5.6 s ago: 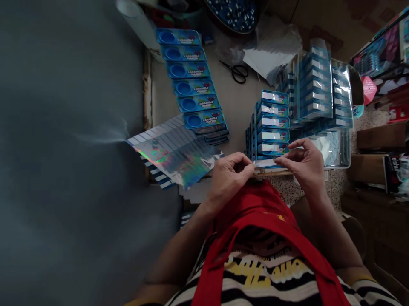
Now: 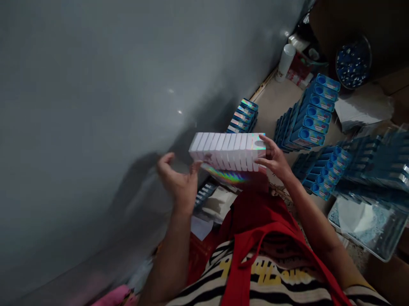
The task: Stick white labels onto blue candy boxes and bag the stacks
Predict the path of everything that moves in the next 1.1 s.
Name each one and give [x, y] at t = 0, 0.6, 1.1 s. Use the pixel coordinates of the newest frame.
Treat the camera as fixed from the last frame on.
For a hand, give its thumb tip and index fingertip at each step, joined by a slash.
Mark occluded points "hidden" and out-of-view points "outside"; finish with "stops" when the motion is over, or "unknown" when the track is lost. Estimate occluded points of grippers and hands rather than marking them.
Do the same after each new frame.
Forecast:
holographic sheet of white labels: [229, 155] [273, 177] [278, 174]
left hand: [206, 158]/[186, 151] [276, 170]/[276, 169] [281, 169]/[277, 172]
right hand: [253, 160]/[257, 136] [283, 166]/[279, 163] [288, 177]/[286, 180]

